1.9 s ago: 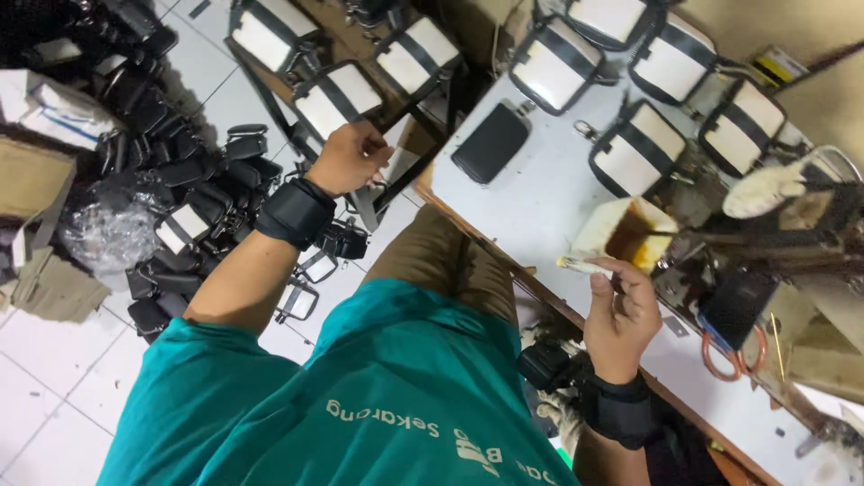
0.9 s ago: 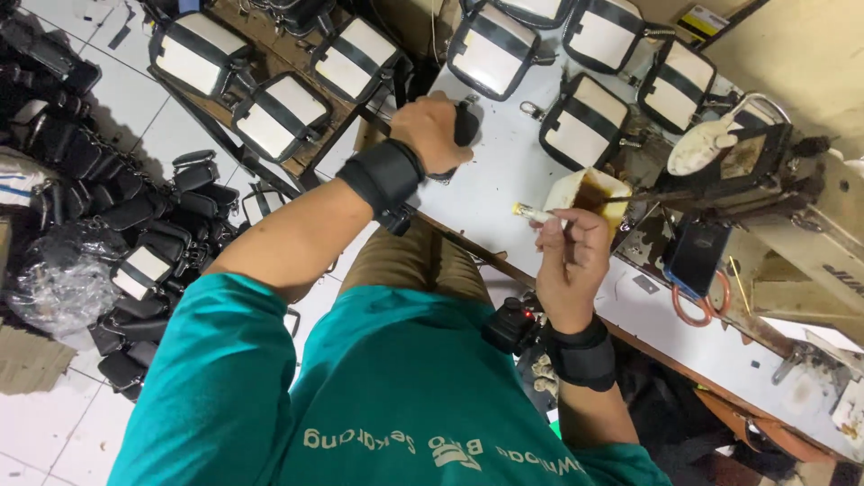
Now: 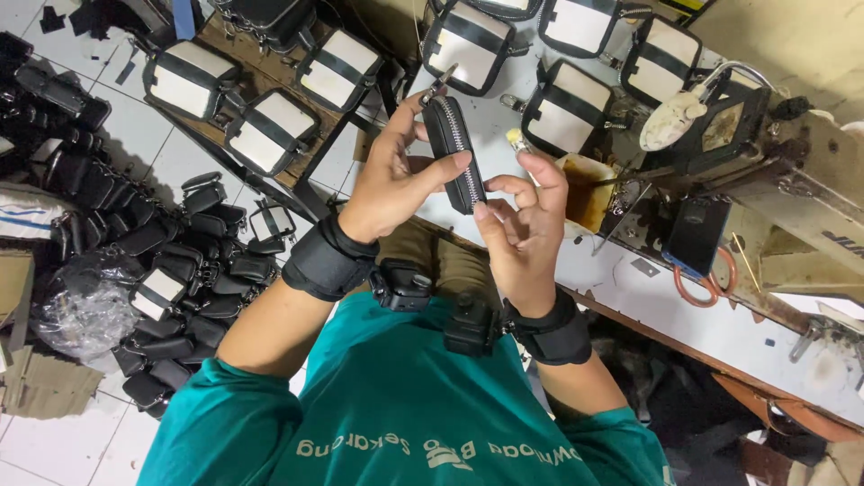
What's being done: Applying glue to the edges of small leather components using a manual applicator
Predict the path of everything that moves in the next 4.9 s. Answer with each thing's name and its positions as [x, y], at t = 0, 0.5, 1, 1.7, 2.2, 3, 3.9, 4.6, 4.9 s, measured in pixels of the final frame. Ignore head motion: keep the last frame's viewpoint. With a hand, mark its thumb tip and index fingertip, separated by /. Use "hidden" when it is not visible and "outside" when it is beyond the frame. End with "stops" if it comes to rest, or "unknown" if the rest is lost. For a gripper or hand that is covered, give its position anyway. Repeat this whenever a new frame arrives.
black zippered key pouch with white lining: [454, 151] [442, 146] [433, 142] [413, 126] [431, 146] [449, 160] [443, 166] [435, 151] [425, 148]
small white glue applicator stick: [524, 155] [508, 153] [504, 147] [527, 136] [504, 155] [518, 164] [545, 127] hidden hidden
left hand: [466, 158]/[449, 98] [465, 164]/[433, 74] [450, 158]/[428, 77] [418, 128]/[418, 75] [450, 171]/[417, 89] [470, 217]/[433, 106] [476, 201]/[439, 154] [456, 200]/[444, 144] [443, 200]/[445, 145]
right hand: [480, 206]/[521, 161] [469, 210]/[508, 164] [462, 202]/[501, 159] [481, 187]/[524, 143] [451, 205]/[495, 162] [472, 202]/[513, 169] [490, 164]/[551, 129] [465, 193]/[519, 152] [455, 196]/[505, 151]

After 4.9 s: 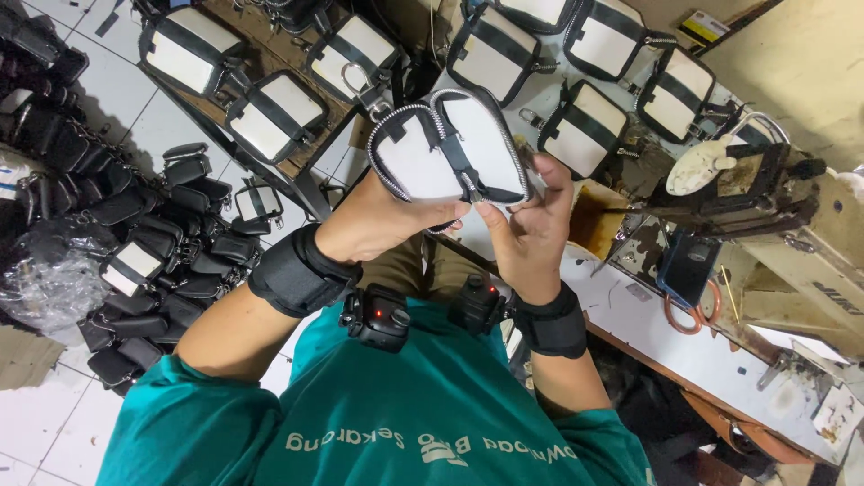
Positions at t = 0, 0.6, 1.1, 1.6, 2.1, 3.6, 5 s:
black zippered key pouch with white lining: [452, 151] [449, 150] [468, 164] [475, 173] [487, 181] [471, 203] [444, 202]
small white glue applicator stick: hidden hidden [593, 147] [590, 156] [609, 157] [574, 144] [532, 148]
left hand: [470, 209]/[475, 151] [496, 208]/[461, 139] [478, 217]/[464, 143] [419, 134]/[408, 125] [380, 115]/[409, 142] [447, 145]/[458, 134] [427, 116]/[427, 132]
right hand: [475, 203]/[533, 162] [480, 205]/[533, 165] [525, 188]/[602, 144] [543, 179]/[600, 156] [564, 173]/[619, 158] [538, 175]/[582, 149] [526, 171]/[542, 136]

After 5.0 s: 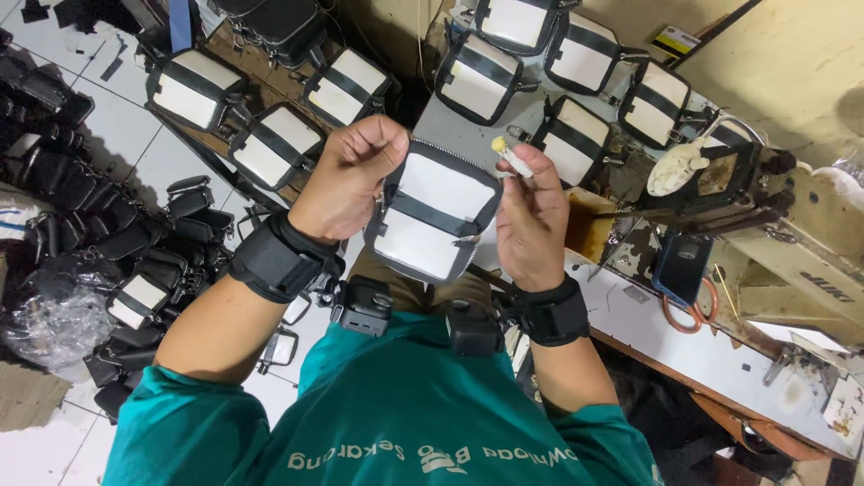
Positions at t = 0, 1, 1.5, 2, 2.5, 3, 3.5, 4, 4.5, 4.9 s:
black zippered key pouch with white lining: [432, 213] [452, 181] [450, 179] [439, 187] [422, 199] [423, 199] [422, 194] [425, 193] [432, 203] [432, 206]
small white glue applicator stick: [513, 159] [557, 130] [525, 146] [596, 208] [598, 214] [592, 212] [592, 220] [608, 228] [479, 214] hidden
left hand: [411, 134]/[412, 149] [418, 191]/[433, 165] [434, 184]/[450, 155] [415, 200]/[406, 195] [399, 206]/[393, 198] [404, 207]/[397, 197] [405, 200]/[385, 197] [403, 198]/[378, 205] [402, 208]/[385, 210] [404, 209]/[388, 211]
right hand: [509, 181]/[522, 149] [512, 156]/[569, 128] [471, 195]/[527, 138] [595, 207]/[615, 201] [601, 214]/[613, 204] [587, 210]/[593, 204] [593, 215]/[603, 207] [614, 224]/[620, 213] [476, 218]/[474, 209] [467, 209]/[456, 201]

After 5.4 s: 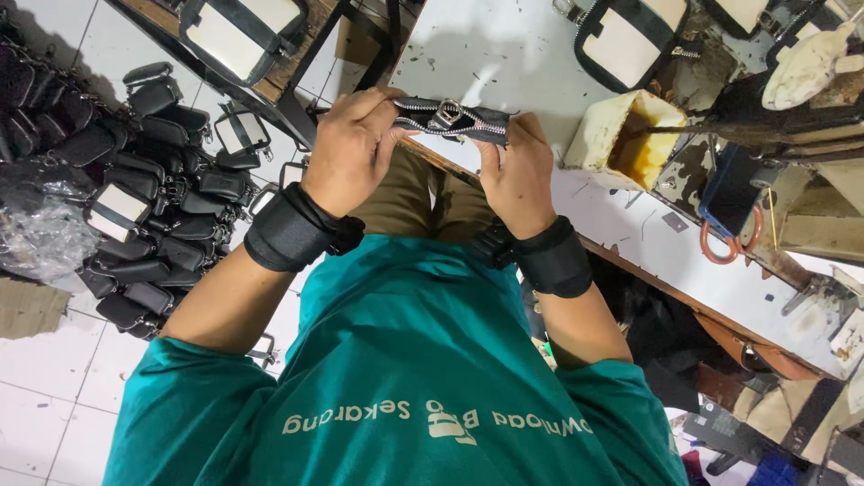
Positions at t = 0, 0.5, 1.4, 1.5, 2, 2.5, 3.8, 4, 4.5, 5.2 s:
black zippered key pouch with white lining: [450, 119] [447, 120] [450, 122] [449, 123] [450, 121] [447, 120] [422, 74] [445, 79] [485, 89] [483, 87]
small white glue applicator stick: hidden hidden hidden hidden hidden [453, 137] [648, 143] [643, 159] [572, 162] [487, 176]
left hand: [410, 124]/[397, 123] [403, 122]/[387, 132] [407, 128]/[388, 132] [410, 129]/[394, 130] [409, 129]/[393, 130] [409, 125]/[396, 125] [378, 37]/[415, 23] [404, 31]/[437, 48] [447, 41]/[458, 95] [456, 28]/[487, 83]
right hand: [481, 133]/[475, 129] [477, 138]/[459, 132] [487, 127]/[480, 132] [484, 124]/[479, 128] [491, 110]/[476, 120] [452, 128]/[467, 142] [653, 140]/[664, 130] [640, 157]/[646, 140] [582, 171]/[594, 139] [503, 171]/[492, 166]

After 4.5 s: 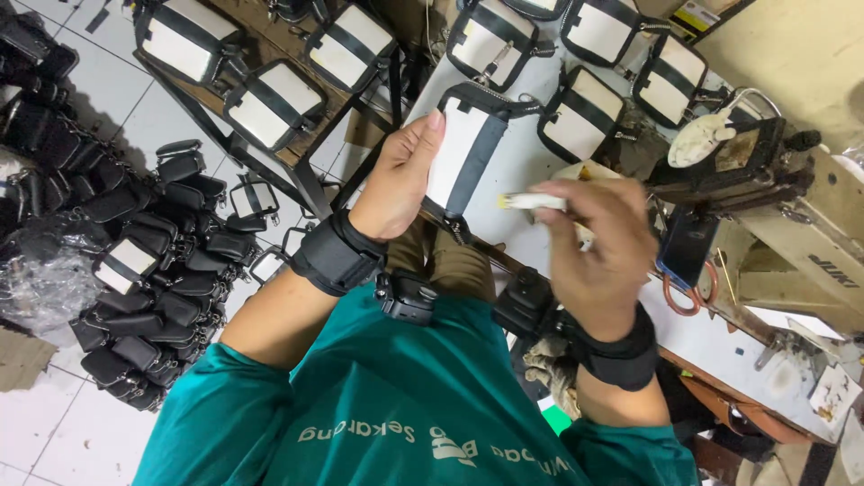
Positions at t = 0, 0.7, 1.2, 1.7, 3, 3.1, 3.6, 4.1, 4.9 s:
black zippered key pouch with white lining: [467, 153] [465, 151] [465, 156] [471, 166] [476, 188] [488, 177] [431, 157] [424, 173] [430, 183]
small white glue applicator stick: [532, 201] [469, 212] [477, 215] [470, 215] [600, 143] [607, 143] [659, 194] [597, 196] [608, 220]
left hand: [438, 119]/[446, 157] [444, 110]/[468, 149] [452, 127]/[476, 169] [459, 115]/[477, 156] [427, 153]/[476, 177] [371, 167]/[470, 163] [420, 181]/[409, 145] [413, 176]/[405, 161] [400, 183]/[398, 174]
right hand: [540, 207]/[547, 184] [480, 209]/[472, 205] [493, 215]/[488, 211] [484, 214]/[476, 217] [618, 152]/[614, 139] [628, 159]/[630, 139] [678, 202]/[687, 197] [596, 195]/[601, 187] [615, 215]/[615, 207]

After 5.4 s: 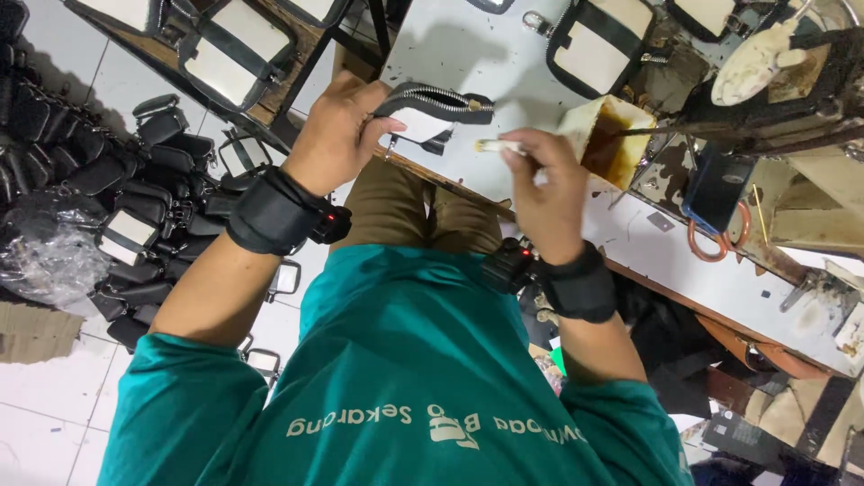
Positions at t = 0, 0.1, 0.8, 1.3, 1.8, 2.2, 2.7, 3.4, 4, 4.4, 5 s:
black zippered key pouch with white lining: [429, 113] [430, 115] [433, 118] [434, 118] [434, 119] [433, 118] [433, 117] [423, 112] [358, 51] [353, 54] [382, 71]
small white glue applicator stick: [501, 146] [479, 139] [443, 142] [439, 148] [451, 142] [456, 136] [442, 139] [485, 149] [607, 130] [619, 135] [623, 141]
left hand: [401, 121]/[391, 117] [401, 124]/[383, 118] [402, 124]/[387, 121] [404, 126]/[391, 115] [402, 127]/[392, 117] [401, 125]/[390, 116] [401, 125]/[387, 120] [392, 120]/[375, 113] [329, 75]/[345, 8] [310, 38]/[379, 41] [354, 49]/[395, 56]
right hand: [506, 151]/[504, 140] [486, 145]/[478, 137] [453, 145]/[449, 141] [450, 153]/[440, 146] [459, 144]/[458, 143] [462, 133]/[461, 133] [448, 143]/[447, 138] [490, 152]/[484, 147] [617, 131]/[615, 120] [631, 131]/[635, 119] [621, 141]/[623, 123]

